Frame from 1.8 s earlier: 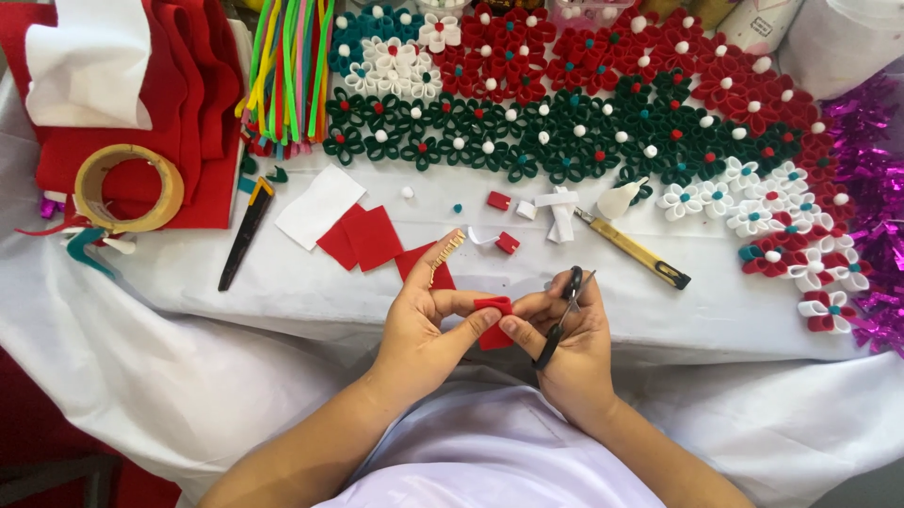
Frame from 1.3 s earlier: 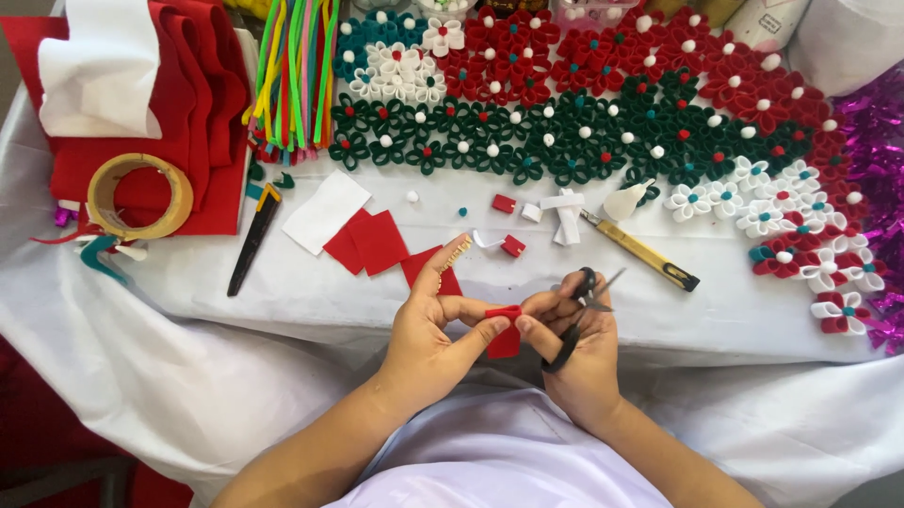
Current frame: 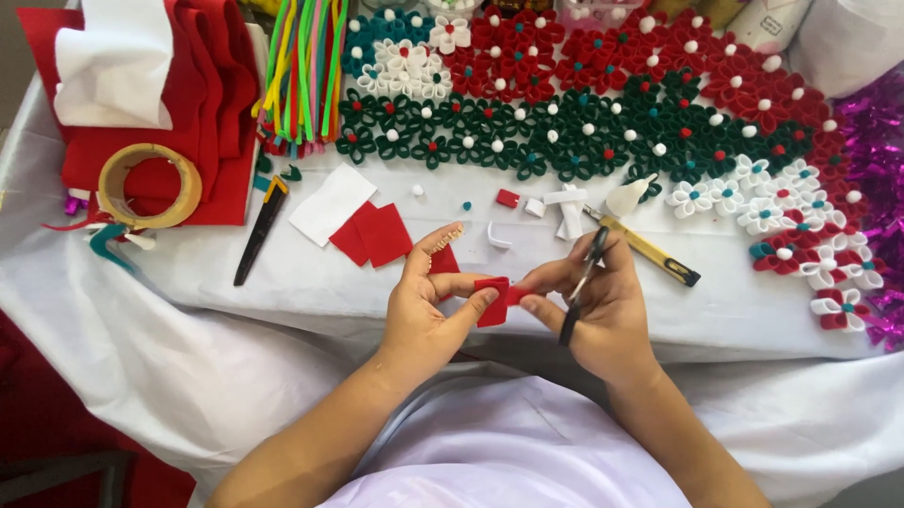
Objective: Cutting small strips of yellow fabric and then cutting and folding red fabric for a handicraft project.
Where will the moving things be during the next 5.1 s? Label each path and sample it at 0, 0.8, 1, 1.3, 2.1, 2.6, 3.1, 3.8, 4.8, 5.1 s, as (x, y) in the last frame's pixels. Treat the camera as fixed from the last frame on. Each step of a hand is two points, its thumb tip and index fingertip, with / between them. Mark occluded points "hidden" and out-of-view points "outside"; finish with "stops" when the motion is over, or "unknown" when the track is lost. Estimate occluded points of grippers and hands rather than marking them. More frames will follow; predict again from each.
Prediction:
black-handled scissors: (582, 285) (583, 313) (580, 320) (586, 314) (615, 288) (572, 298) (566, 337) (566, 296) (566, 354) (563, 356)
small folded red felt piece: (517, 295) hidden hidden hidden (530, 279) (526, 250) stops
left hand: (491, 293)/(459, 228) (493, 308)/(480, 250) (491, 309)/(477, 252) (488, 306)/(468, 245) (486, 299)/(455, 234) (492, 302)/(453, 233) (493, 305)/(468, 266) (496, 304)/(456, 236) (488, 314)/(456, 294) (496, 315)/(452, 286)
right hand: (521, 303)/(572, 259) (510, 310)/(583, 292) (507, 312)/(581, 299) (513, 306)/(585, 292) (540, 284)/(610, 258) (512, 302)/(571, 274) (510, 317)/(569, 315) (508, 307)/(565, 278) (517, 334)/(562, 327) (515, 341)/(552, 322)

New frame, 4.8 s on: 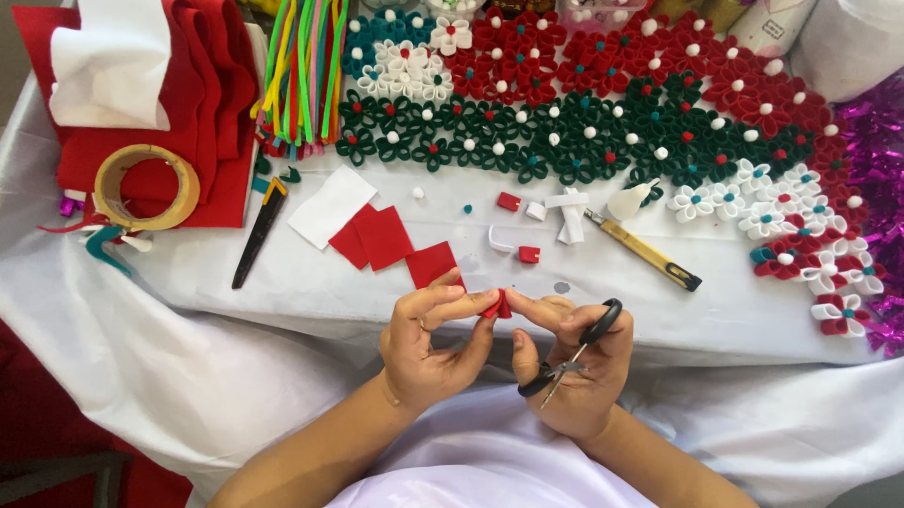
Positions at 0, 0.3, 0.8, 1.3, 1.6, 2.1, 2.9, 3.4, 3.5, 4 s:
black-handled scissors: (569, 360) (566, 362) (544, 258) (588, 268) (586, 270) (588, 263) (559, 294) (564, 290) stops
red felt square: (497, 305) (489, 297) (498, 312) (502, 309) (510, 321) (503, 307) (497, 302) (497, 303) (499, 307) (505, 314)
small folded red felt piece: (528, 255) (528, 255) (528, 250) (527, 280) (524, 299) (527, 273) (543, 224) stops
left hand: (491, 319)/(460, 299) (499, 319)/(455, 291) (493, 311)/(470, 287) (495, 306)/(469, 268) (506, 315)/(485, 272) (501, 306)/(474, 261) (510, 314)/(481, 284) (490, 301)/(458, 246) (492, 301)/(458, 246) (496, 310)/(450, 240)
right hand: (520, 339)/(566, 333) (518, 346)/(556, 327) (523, 274)/(550, 256) (531, 283)/(577, 242) (533, 298)/(576, 249) (532, 270)/(581, 238) (499, 309)/(554, 276) (508, 304)/(558, 272) stops

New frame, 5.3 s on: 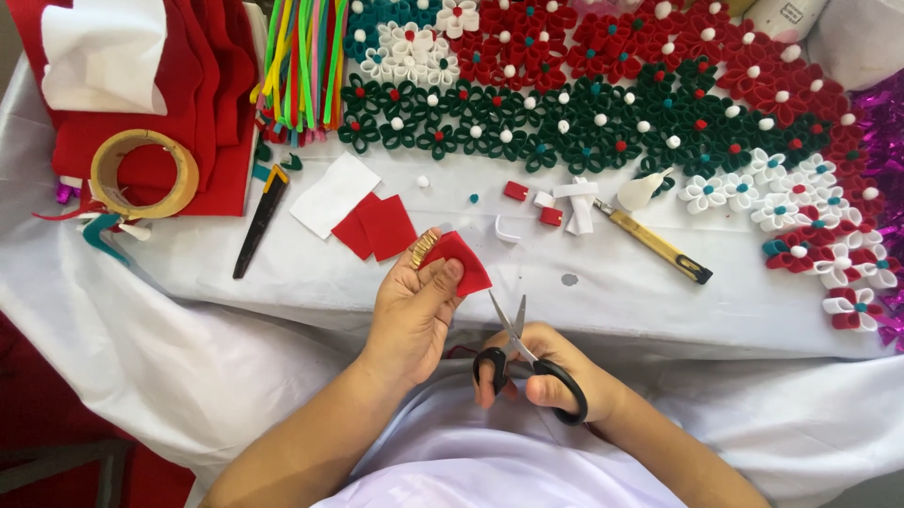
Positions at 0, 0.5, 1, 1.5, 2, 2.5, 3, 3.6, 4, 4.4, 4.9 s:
black-handled scissors: (518, 349) (527, 344) (529, 345) (529, 342) (593, 307) (577, 293) (597, 286) (599, 306) (594, 302) (588, 302) (584, 299)
red felt square: (458, 265) (487, 285) (494, 296) (505, 309) (507, 305) (507, 300) (532, 290) (524, 310) (524, 314) (523, 312) (515, 306)
red felt square: (388, 227) (388, 227) (388, 227) (388, 227) (388, 227) (388, 227) (395, 221) (440, 256) stops
left hand: (453, 266)/(437, 230) (479, 286)/(452, 235) (486, 299)/(461, 236) (497, 309)/(478, 242) (501, 309)/(464, 224) (505, 303)/(451, 216) (454, 254)/(404, 183) (516, 320)/(481, 236) (527, 341)/(485, 228) (525, 338)/(489, 228) (507, 307)/(461, 224)
right hand: (532, 385)/(487, 402) (543, 373)/(494, 396) (543, 378)/(507, 406) (544, 375)/(518, 401) (555, 330)/(555, 308) (520, 307)/(573, 278) (543, 289)/(590, 267) (517, 320)/(581, 285) (525, 315)/(582, 277) (521, 317)/(576, 278) (525, 316)/(565, 273)

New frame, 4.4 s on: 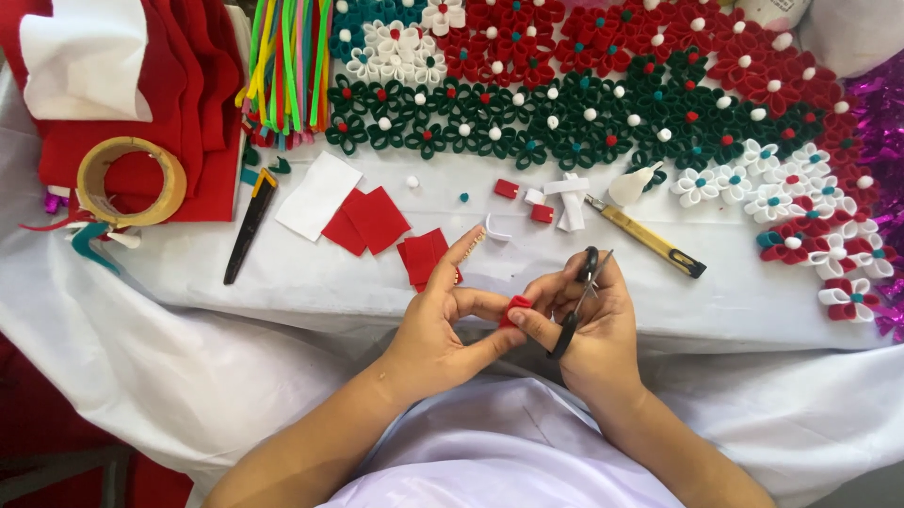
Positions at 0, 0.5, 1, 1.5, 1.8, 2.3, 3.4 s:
black-handled scissors: (579, 299) (576, 296) (547, 304) (545, 308) (546, 306) (550, 306) (563, 302)
red felt square: (514, 310) (506, 304) (484, 309) (488, 304) (491, 303) (496, 298) (495, 297)
left hand: (516, 337)/(477, 227) (498, 306)/(450, 223) (490, 307)/(418, 231) (491, 312)/(421, 246) (483, 305)/(483, 310) (495, 309)/(499, 294) (496, 311)/(494, 262)
right hand: (512, 316)/(566, 275) (518, 314)/(556, 270) (489, 332)/(522, 296) (487, 331)/(525, 295) (490, 329)/(526, 293) (495, 328)/(532, 292) (497, 323)/(541, 284)

